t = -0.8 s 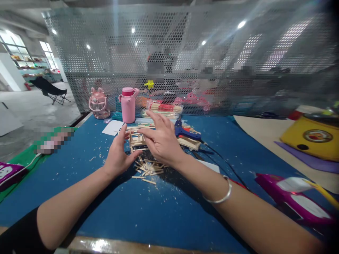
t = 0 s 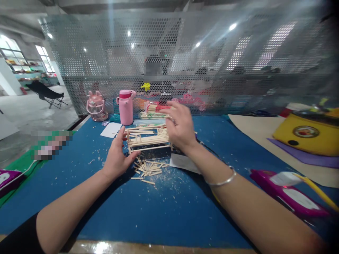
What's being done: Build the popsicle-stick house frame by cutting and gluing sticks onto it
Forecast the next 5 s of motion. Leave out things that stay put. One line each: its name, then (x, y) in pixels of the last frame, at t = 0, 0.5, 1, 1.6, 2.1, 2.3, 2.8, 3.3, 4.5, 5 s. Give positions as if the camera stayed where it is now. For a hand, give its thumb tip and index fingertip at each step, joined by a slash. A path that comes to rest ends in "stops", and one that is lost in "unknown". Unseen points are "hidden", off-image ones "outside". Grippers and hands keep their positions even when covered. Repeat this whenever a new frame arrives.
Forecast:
blue hot glue gun: (179, 130) (176, 130) (193, 110) (170, 143) (166, 143) (166, 143) (165, 144) (165, 143) (166, 143) (172, 140)
left hand: (137, 151)/(124, 126) (137, 151)/(121, 128) (138, 151)/(130, 134) stops
right hand: (167, 119)/(158, 113) (178, 135)/(177, 131) (190, 114)/(185, 117) (175, 152)/(166, 150) (171, 150)/(165, 154) (170, 150)/(166, 156) (170, 151)/(165, 156) (170, 151)/(166, 156) (169, 151)/(161, 148) (175, 150)/(167, 146)

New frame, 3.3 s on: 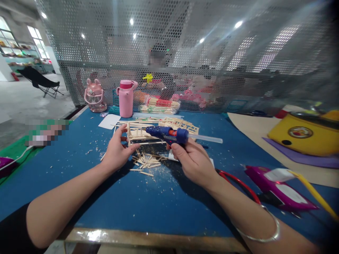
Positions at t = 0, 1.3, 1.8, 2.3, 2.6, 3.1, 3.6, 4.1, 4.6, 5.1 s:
blue hot glue gun: (168, 135) (169, 135) (176, 132) (185, 122) (188, 119) (183, 122) (190, 124) stops
left hand: (139, 144)/(130, 125) (139, 144)/(130, 125) (139, 144)/(130, 125) (138, 145)/(130, 124) (139, 147)/(130, 124) (136, 145)/(128, 122) (131, 148)/(123, 121) (133, 144)/(123, 124) (137, 142)/(127, 123) (133, 137)/(123, 121)
right hand: (173, 142)/(167, 148) (172, 143)/(163, 140) (179, 142)/(169, 138) unknown

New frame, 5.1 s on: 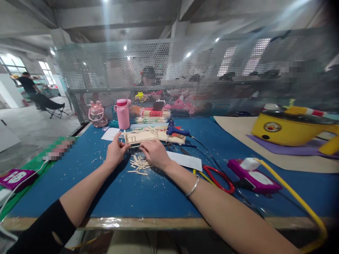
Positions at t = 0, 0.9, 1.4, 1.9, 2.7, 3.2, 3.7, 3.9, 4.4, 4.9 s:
left hand: (130, 145)/(121, 132) (128, 136)/(132, 140) (131, 143)/(129, 151) (123, 140)/(124, 141) (107, 131)/(112, 128) (120, 137)/(120, 140) (130, 142)/(132, 147) (125, 137)/(125, 147) (112, 133)/(114, 138) (102, 141)/(92, 145)
right hand: (140, 148)/(140, 149) (146, 143)/(144, 139) (144, 144)/(143, 139) (145, 142)/(143, 136) (145, 142)/(144, 136) (144, 145)/(143, 140) (137, 159)/(130, 140) (135, 151)/(136, 157) (159, 129)/(159, 126) (151, 155)/(149, 156)

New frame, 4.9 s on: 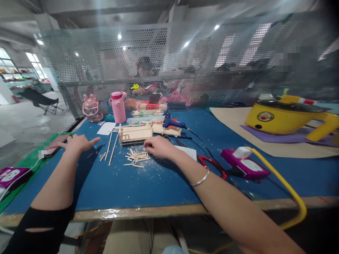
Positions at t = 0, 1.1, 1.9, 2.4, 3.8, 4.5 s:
short wooden stick: hidden hidden (132, 144) (133, 141) (140, 141) (138, 139)
left hand: (98, 136)/(88, 140) (137, 150)/(138, 148) (140, 145)/(137, 143) (134, 139)/(131, 142) (141, 153)/(142, 152) (133, 139)/(132, 143)
right hand: (147, 148)/(145, 149) (135, 149)/(137, 145) (135, 145)/(135, 146) (136, 142)/(138, 145) (139, 137)/(141, 139) (143, 142)/(141, 138)

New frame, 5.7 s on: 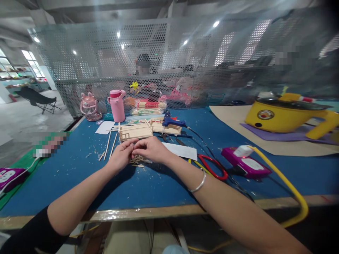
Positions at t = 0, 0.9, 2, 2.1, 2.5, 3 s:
short wooden stick: hidden hidden (132, 142) (135, 139) (139, 137) (145, 133)
left hand: (138, 143)/(139, 141) (53, 123)/(53, 130) (114, 103)/(117, 122) (116, 115)/(119, 133) (134, 134)/(135, 148) (138, 139)/(133, 151)
right hand: (133, 152)/(132, 155) (149, 143)/(148, 142) (132, 148)/(125, 138) (134, 144)/(129, 133) (138, 148)/(128, 136) (155, 118)/(150, 127)

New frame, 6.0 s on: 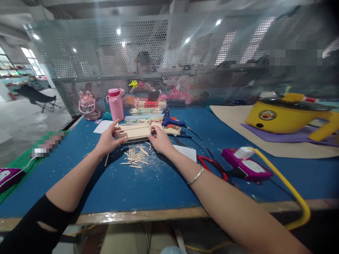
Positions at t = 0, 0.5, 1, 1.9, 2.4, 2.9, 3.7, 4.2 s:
short wooden stick: hidden hidden hidden hidden (145, 149) (130, 136) stops
left hand: (127, 138)/(120, 121) (128, 138)/(126, 125) (121, 145)/(120, 127) (119, 144)/(121, 131) (122, 145)/(123, 132) (120, 123)/(123, 121) (126, 132)/(129, 128) (125, 131)/(130, 128)
right hand: (149, 136)/(148, 130) (148, 137)/(148, 129) (147, 139)/(147, 130) (153, 154)/(146, 156) (152, 154)/(148, 155) (133, 137)/(133, 142) stops

